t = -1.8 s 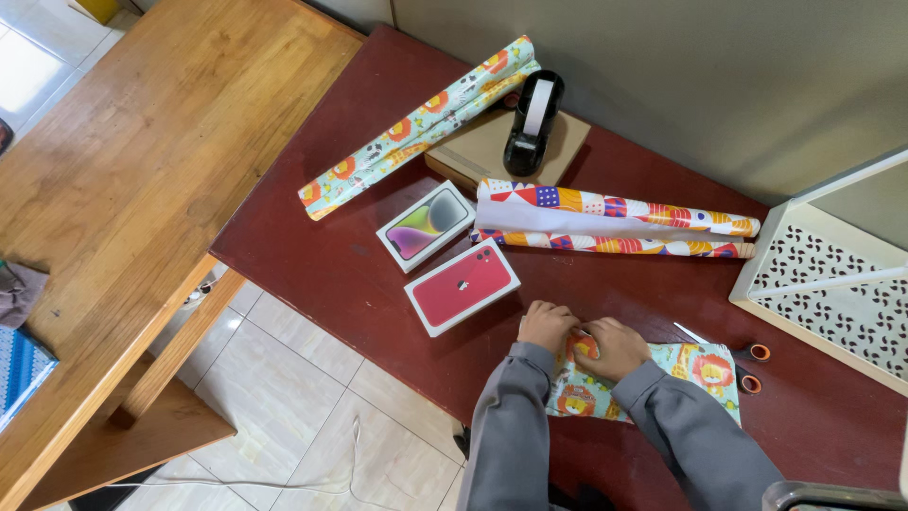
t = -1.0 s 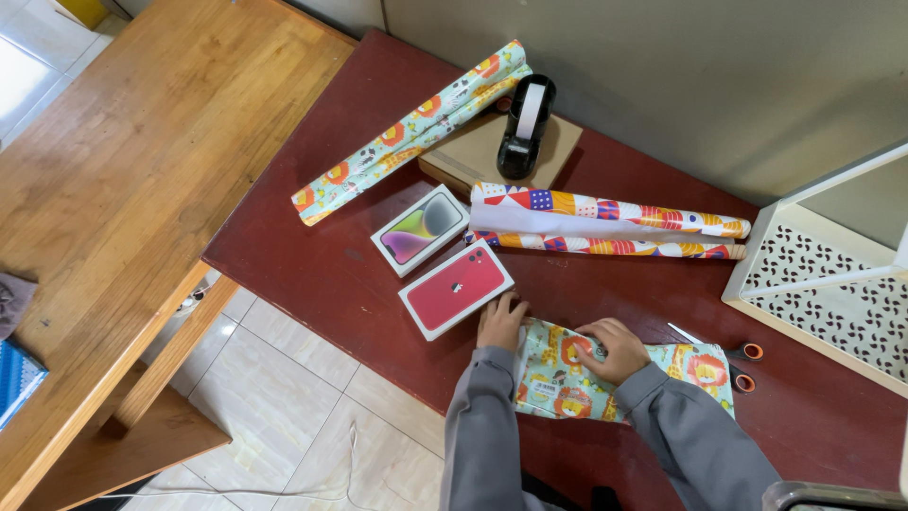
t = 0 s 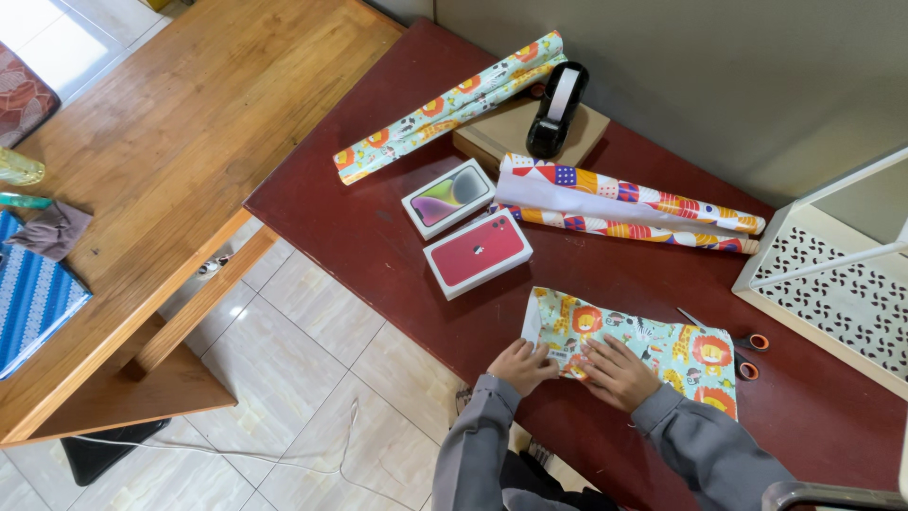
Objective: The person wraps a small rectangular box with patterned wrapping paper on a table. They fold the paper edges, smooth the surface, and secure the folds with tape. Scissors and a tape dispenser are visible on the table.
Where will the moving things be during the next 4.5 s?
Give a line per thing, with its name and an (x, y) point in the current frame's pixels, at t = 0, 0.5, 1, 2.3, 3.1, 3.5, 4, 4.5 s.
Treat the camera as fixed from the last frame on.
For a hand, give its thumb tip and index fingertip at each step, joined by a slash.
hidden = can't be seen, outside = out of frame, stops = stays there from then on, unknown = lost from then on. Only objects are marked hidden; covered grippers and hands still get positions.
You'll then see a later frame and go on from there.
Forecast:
left hand: (545, 368)/(551, 364) (533, 359)/(537, 355) (574, 379)/(577, 363) (561, 368)/(560, 359) (551, 391)/(543, 364) (531, 366)/(537, 357) (525, 336)/(522, 334) (558, 325)/(550, 316)

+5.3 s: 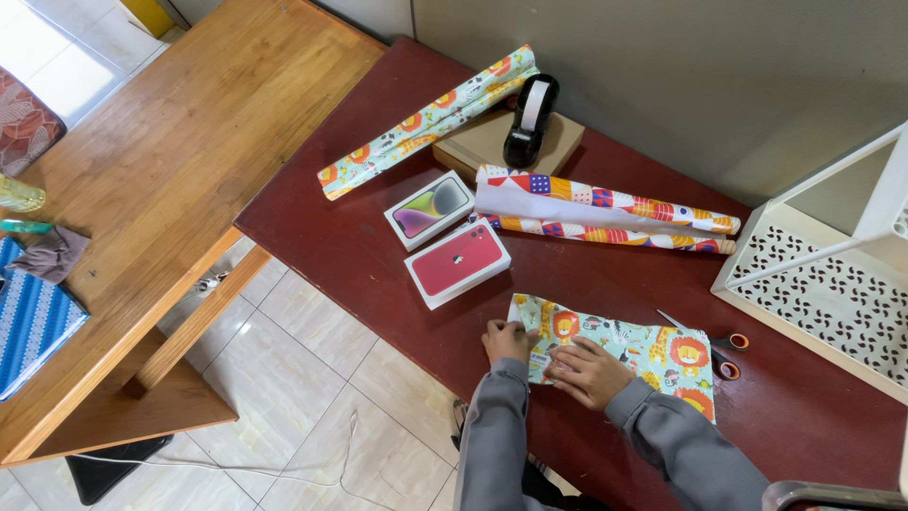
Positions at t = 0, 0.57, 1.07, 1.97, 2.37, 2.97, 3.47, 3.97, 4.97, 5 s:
left hand: (533, 333)/(523, 331) (529, 326)/(519, 329) (550, 360)/(557, 336) (522, 366)/(525, 364) (519, 373)/(515, 358) (520, 370)/(518, 364) (522, 374)/(514, 368) (514, 373)/(512, 366) (525, 365)/(514, 335) (521, 365)/(510, 338)
right hand: (557, 384)/(546, 368) (557, 382)/(546, 368) (556, 389)/(553, 370) (560, 383)/(547, 364) (564, 382)/(549, 365) (558, 385)/(552, 370) (556, 386)/(550, 376) (537, 402)/(541, 354) (589, 391)/(584, 363) (588, 388)/(584, 362)

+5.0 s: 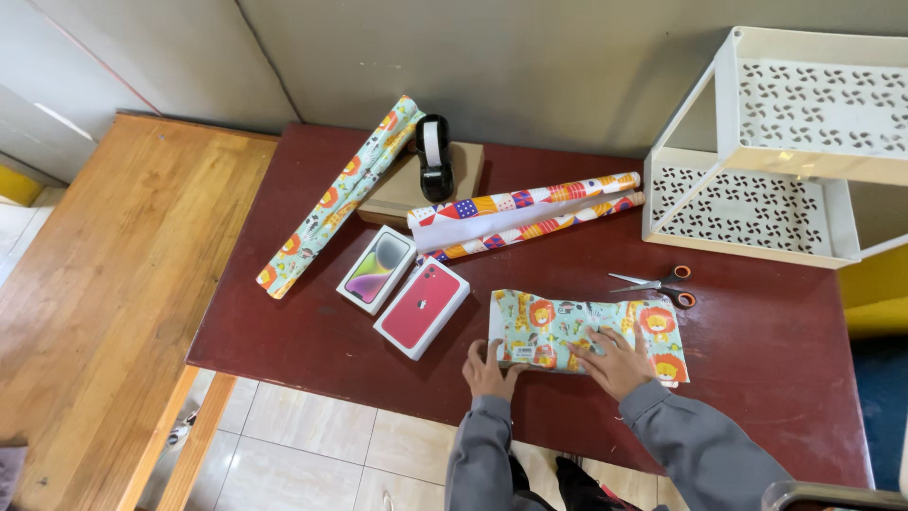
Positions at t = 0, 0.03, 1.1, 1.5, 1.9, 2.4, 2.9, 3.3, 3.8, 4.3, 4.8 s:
box wrapped in lion-print paper: (587, 336) (586, 336) (574, 341) (572, 337) (573, 338) (580, 334) (579, 328) (596, 332) (615, 321) (602, 279) (604, 302)
left hand: (520, 367)/(499, 344) (517, 368)/(497, 349) (531, 360)/(528, 364) (526, 355)/(515, 351) (541, 349)/(535, 344) (540, 354)/(531, 343) (564, 347)/(540, 345) (604, 333)/(559, 312) (594, 334)/(550, 321) (587, 329)/(566, 321) (552, 311)/(536, 261)
right hand: (584, 365)/(568, 342) (582, 362)/(568, 341) (537, 307)/(539, 296) (538, 303)/(535, 300) (539, 308)/(529, 297) (546, 292)/(547, 292) (550, 270)/(555, 289) (561, 273)/(557, 262) (641, 367)/(604, 289) (579, 323)/(544, 291) (608, 342)/(561, 323)

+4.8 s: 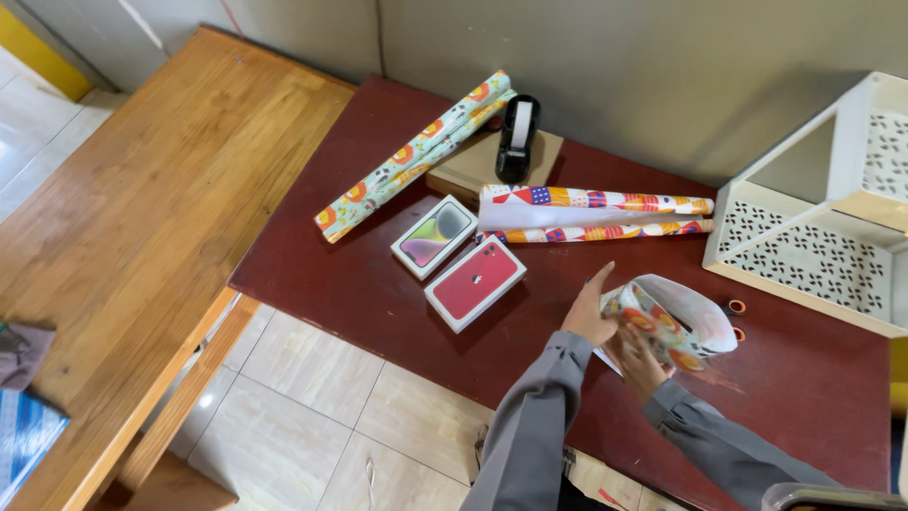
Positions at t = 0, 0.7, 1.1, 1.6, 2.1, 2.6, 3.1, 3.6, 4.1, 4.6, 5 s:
box wrapped in lion-print paper: (664, 324) (643, 358) (669, 358) (657, 330) (665, 321) (658, 318) (650, 320) (643, 329) (643, 326) (669, 323) (669, 322)
left hand: (612, 319)/(609, 267) (624, 374)/(616, 310) (624, 372)/(613, 307) (631, 354)/(614, 301) (636, 348)/(613, 295) (650, 343)/(606, 280) (642, 331)/(627, 293) (624, 324)/(629, 298) (626, 310)/(631, 296) (683, 309)/(684, 265) (711, 311)/(719, 276)
right hand: (652, 365)/(607, 334) (632, 372)/(667, 351) (678, 369)/(730, 340) (661, 349)/(649, 337) (682, 357)/(670, 336) (664, 362)/(688, 305) (665, 336)/(664, 299) (674, 325)/(670, 303) (674, 316)/(667, 297) (662, 336)/(670, 316) (672, 333)/(691, 311)

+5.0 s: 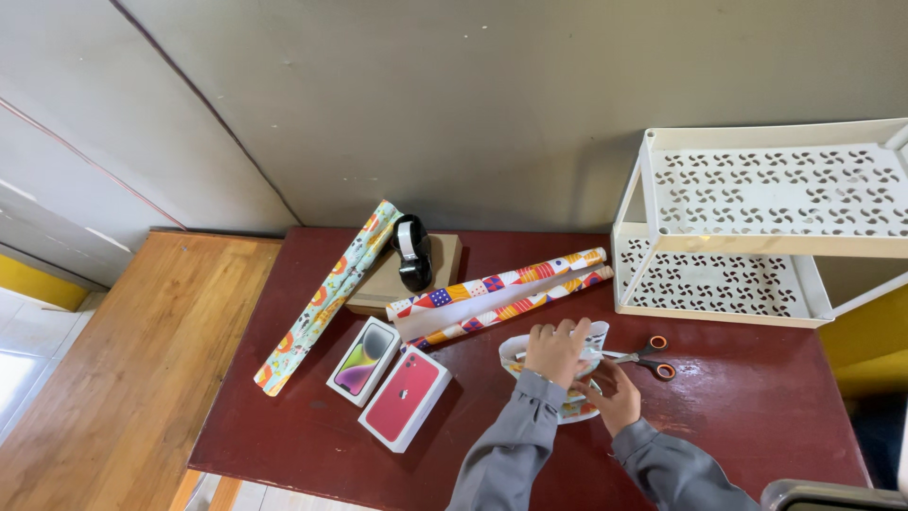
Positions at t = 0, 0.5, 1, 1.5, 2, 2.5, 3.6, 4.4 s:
box wrapped in lion-print paper: (567, 380) (570, 380) (571, 385) (551, 383) stops
left hand: (588, 363)/(583, 328) (578, 349)/(581, 341) (589, 359)/(585, 348) (504, 372)/(489, 367) (516, 376)/(516, 366) (512, 375)/(512, 360) (514, 376)/(523, 360) (511, 377)/(514, 356)
right hand: (582, 388)/(594, 359) (593, 364)/(593, 349) (587, 362)/(583, 345) (577, 365)/(571, 349) (577, 363)/(572, 350) (580, 365)/(572, 350) (587, 362)/(575, 351) (594, 365)/(575, 348)

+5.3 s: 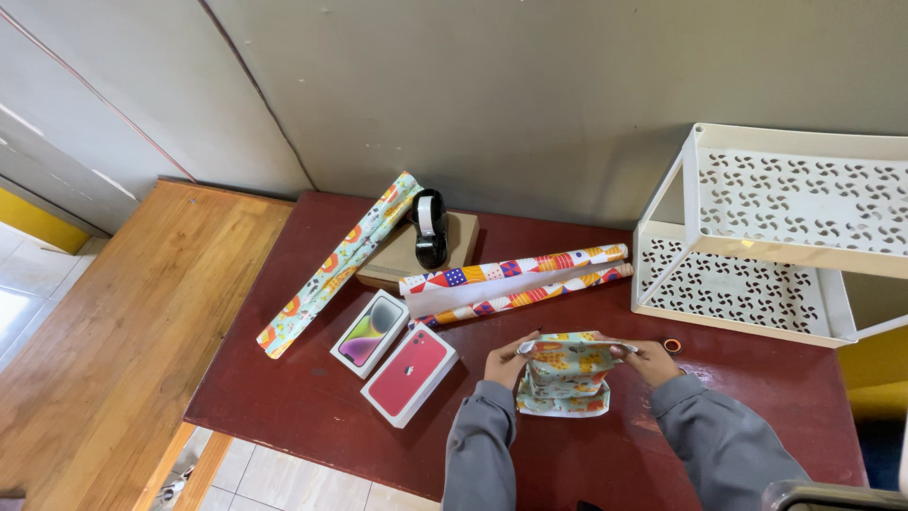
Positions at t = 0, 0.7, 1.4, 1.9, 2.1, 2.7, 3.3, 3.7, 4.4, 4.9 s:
left hand: (535, 349)/(536, 336) (529, 347)/(531, 348) (529, 356)/(531, 370) (537, 356)/(518, 342) (536, 364)/(533, 348) (546, 363)/(541, 343) (546, 364)/(542, 351) (540, 351)/(536, 349) (556, 350)/(549, 341) (594, 359)/(595, 350)
right hand: (609, 349)/(601, 340) (610, 352)/(605, 351) (611, 355)/(607, 342) (613, 355)/(616, 338) (616, 359)/(617, 338) (609, 358)/(603, 340) (599, 361)/(596, 349) (606, 352)/(600, 341) (626, 365)/(622, 351) (620, 370)/(618, 345)

